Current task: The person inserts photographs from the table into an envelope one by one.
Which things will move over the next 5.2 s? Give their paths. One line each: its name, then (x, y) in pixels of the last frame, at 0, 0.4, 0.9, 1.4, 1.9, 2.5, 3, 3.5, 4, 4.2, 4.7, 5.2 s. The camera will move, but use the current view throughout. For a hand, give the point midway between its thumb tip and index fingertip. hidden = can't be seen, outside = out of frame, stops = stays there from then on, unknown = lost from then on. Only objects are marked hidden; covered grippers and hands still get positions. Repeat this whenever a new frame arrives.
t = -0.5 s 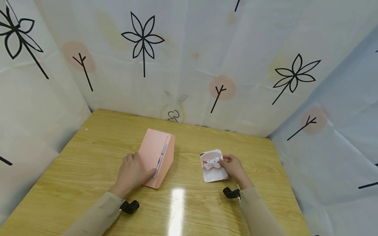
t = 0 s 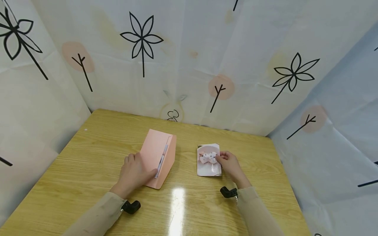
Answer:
photograph of white cartoon figures: (209, 160) (207, 157) (201, 152) (198, 147) (187, 150) (185, 149) (175, 160) (172, 161) (171, 160) (170, 161) (167, 162) hidden
left hand: (146, 165) (146, 166) (149, 165) stops
right hand: (216, 156) (214, 154) (210, 151) (206, 148) (196, 151) (194, 150) (183, 159) (177, 159) (175, 159) (173, 158) (170, 159) unknown

